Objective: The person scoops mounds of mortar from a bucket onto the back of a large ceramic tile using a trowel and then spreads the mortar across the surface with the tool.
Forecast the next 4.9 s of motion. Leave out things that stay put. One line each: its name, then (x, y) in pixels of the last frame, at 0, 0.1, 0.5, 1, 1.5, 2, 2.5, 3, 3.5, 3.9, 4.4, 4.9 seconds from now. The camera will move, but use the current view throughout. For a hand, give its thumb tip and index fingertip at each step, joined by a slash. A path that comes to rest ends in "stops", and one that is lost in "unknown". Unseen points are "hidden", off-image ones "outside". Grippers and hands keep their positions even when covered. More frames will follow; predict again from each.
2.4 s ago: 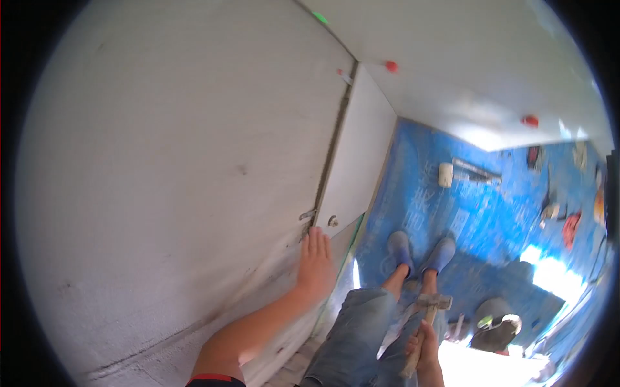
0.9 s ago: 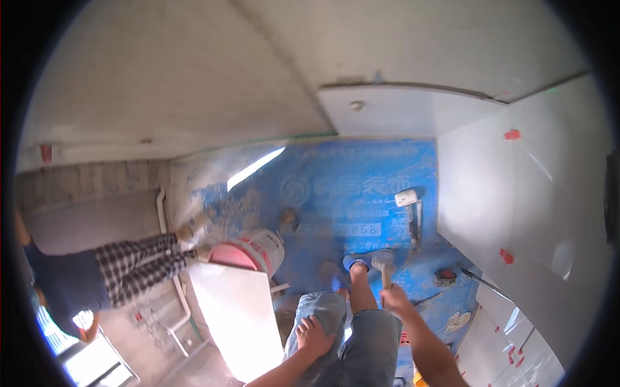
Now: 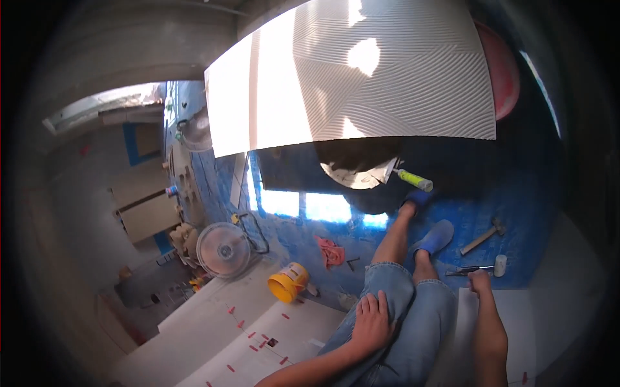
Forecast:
bunch of clear tile leveling clips: hidden hidden hidden hidden hidden (290, 292) (289, 295) (285, 288) (307, 301) hidden hidden hidden
clear tile leveling clip: hidden hidden hidden hidden hidden hidden hidden hidden hidden hidden (481, 341) (533, 372)
left hand: (396, 319)/(381, 292) (395, 325)/(377, 300) (322, 319)/(320, 316) (303, 309)/(305, 309) (291, 282)/(288, 282) (291, 290)/(288, 291) (291, 292)/(287, 292) (287, 288)/(287, 284) (316, 303)/(315, 297) (349, 315)/(350, 308) (430, 326)/(436, 318) (476, 299)/(481, 296)
right hand: (469, 276)/(470, 280) (477, 280)/(477, 284) (492, 285)/(495, 287) (450, 300)/(453, 302) (395, 300)/(403, 297) (377, 301)/(380, 302) (376, 299)/(379, 302) (356, 304)/(361, 307) (302, 303)/(310, 305) (350, 311)/(358, 308) (474, 335)/(468, 335) (530, 368)/(530, 368)

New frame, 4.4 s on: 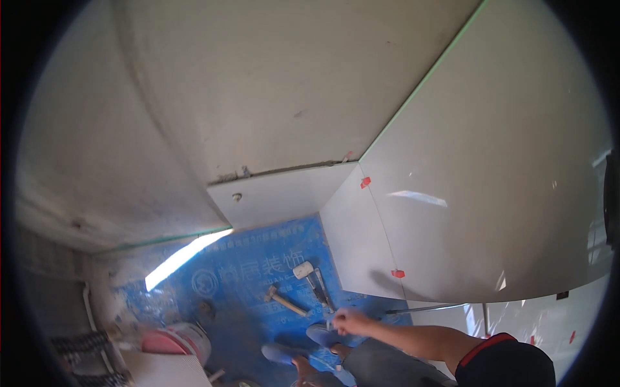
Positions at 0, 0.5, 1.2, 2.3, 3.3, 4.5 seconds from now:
bunch of clear tile leveling clips: hidden hidden hidden hidden (274, 299) (228, 267)
clear tile leveling clip: (329, 320) (349, 185) (340, 171) (352, 165) (339, 166) (339, 166)
left hand: (319, 384)/(311, 382) (277, 371)/(278, 364) (292, 358)/(295, 358) (283, 340)/(288, 343) (274, 297)/(273, 287) (227, 264)/(230, 266)
right hand: (333, 322)/(336, 325) (353, 187)/(352, 191) (344, 173)/(341, 177) (344, 174)/(343, 177) (279, 287)/(279, 299) (295, 177)/(286, 189)

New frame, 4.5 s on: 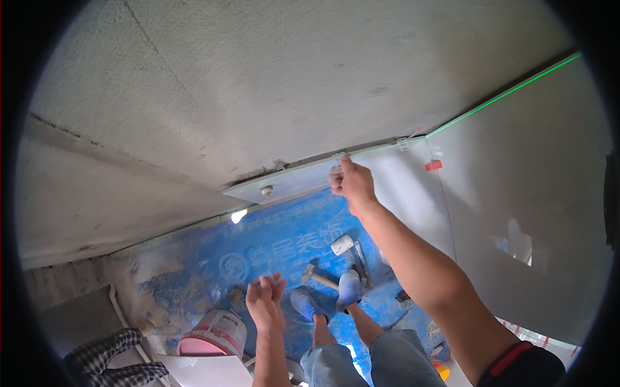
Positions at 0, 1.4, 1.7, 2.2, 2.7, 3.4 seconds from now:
left hand: (265, 278)/(268, 278) (305, 326)/(314, 332) (340, 378)/(344, 377) outside outside outside
right hand: (344, 157)/(333, 173) (394, 294)/(397, 296) (403, 298)/(406, 296) (375, 327)/(385, 328) (273, 361)/(282, 360) (248, 347)/(254, 342)

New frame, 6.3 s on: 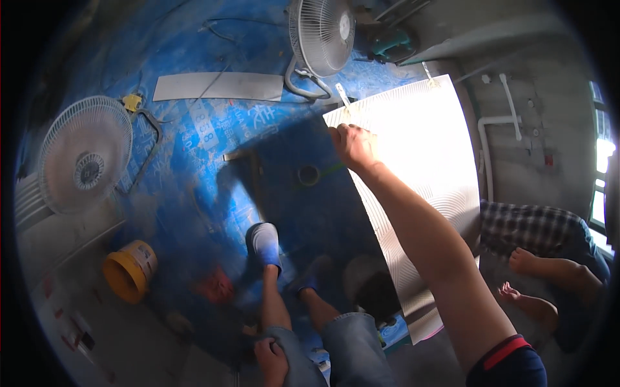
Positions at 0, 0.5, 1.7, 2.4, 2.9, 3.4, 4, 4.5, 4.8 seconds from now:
black mortar bucket: (373, 287) (373, 287) (373, 287) (373, 287) (373, 287) (373, 287) (362, 302) (361, 294) (355, 298)
left hand: (275, 344)/(272, 340) (271, 289)/(267, 269) (240, 258)/(232, 232) (362, 249)/(351, 232) (373, 247)/(367, 245) (341, 272)/(341, 264) (361, 268)/(362, 262) (346, 283)/(348, 282) (327, 306)/(332, 297)
right hand: (333, 137)/(338, 143) (335, 302)/(339, 293) (301, 362)/(307, 358) (319, 356)/(316, 353) (349, 336)/(349, 333) (360, 332)/(359, 331) (350, 317)/(347, 314) (356, 323)/(353, 318) (348, 331)/(346, 328)

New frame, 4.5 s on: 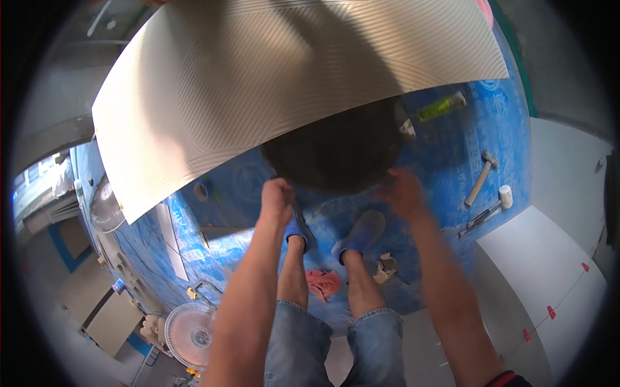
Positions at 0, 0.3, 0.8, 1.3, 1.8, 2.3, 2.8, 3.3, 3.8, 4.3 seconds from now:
black mortar bucket: (334, 150) (354, 152) (382, 184) (379, 192) stops
trowel with green handle: (434, 109) (434, 109) (434, 109) (434, 109) (434, 109) (434, 109) (434, 109) (434, 109) (434, 109) (450, 206)
left hand: (291, 184)/(285, 185) (323, 217)/(319, 201) (325, 243)/(320, 223) (156, 106)/(132, 104) (167, 115)/(136, 108) unknown
right hand: (397, 167)/(391, 165) (416, 178)/(412, 177) (426, 233)/(422, 227) (414, 85)/(440, 69) (390, 78)/(413, 53) (387, 67)/(423, 53) (389, 60)/(423, 49) (337, 163)/(351, 137) (474, 210)/(484, 194) (466, 214)/(470, 208)

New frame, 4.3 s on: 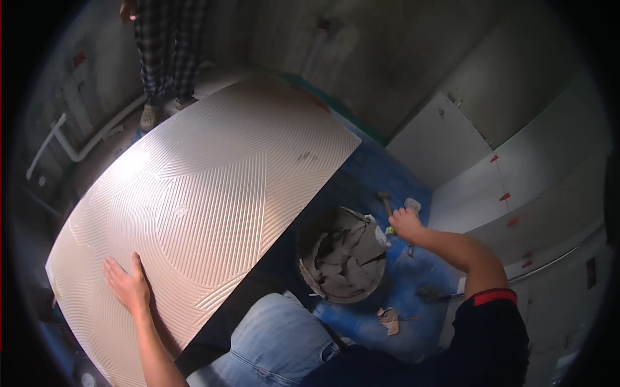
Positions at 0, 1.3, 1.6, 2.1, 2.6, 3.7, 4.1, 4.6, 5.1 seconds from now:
trowel with green handle: (386, 233) (399, 254) (403, 217) (403, 279) (396, 299) (383, 257) (381, 285) (367, 295) (367, 294)
right hand: (398, 226)/(396, 221) (407, 264)/(423, 259) (412, 227)/(420, 217) (410, 283)/(422, 286) (396, 297)/(412, 307) (388, 263)/(404, 255) (385, 284)/(397, 289) (371, 295)/(377, 304) (373, 298)/(376, 307)

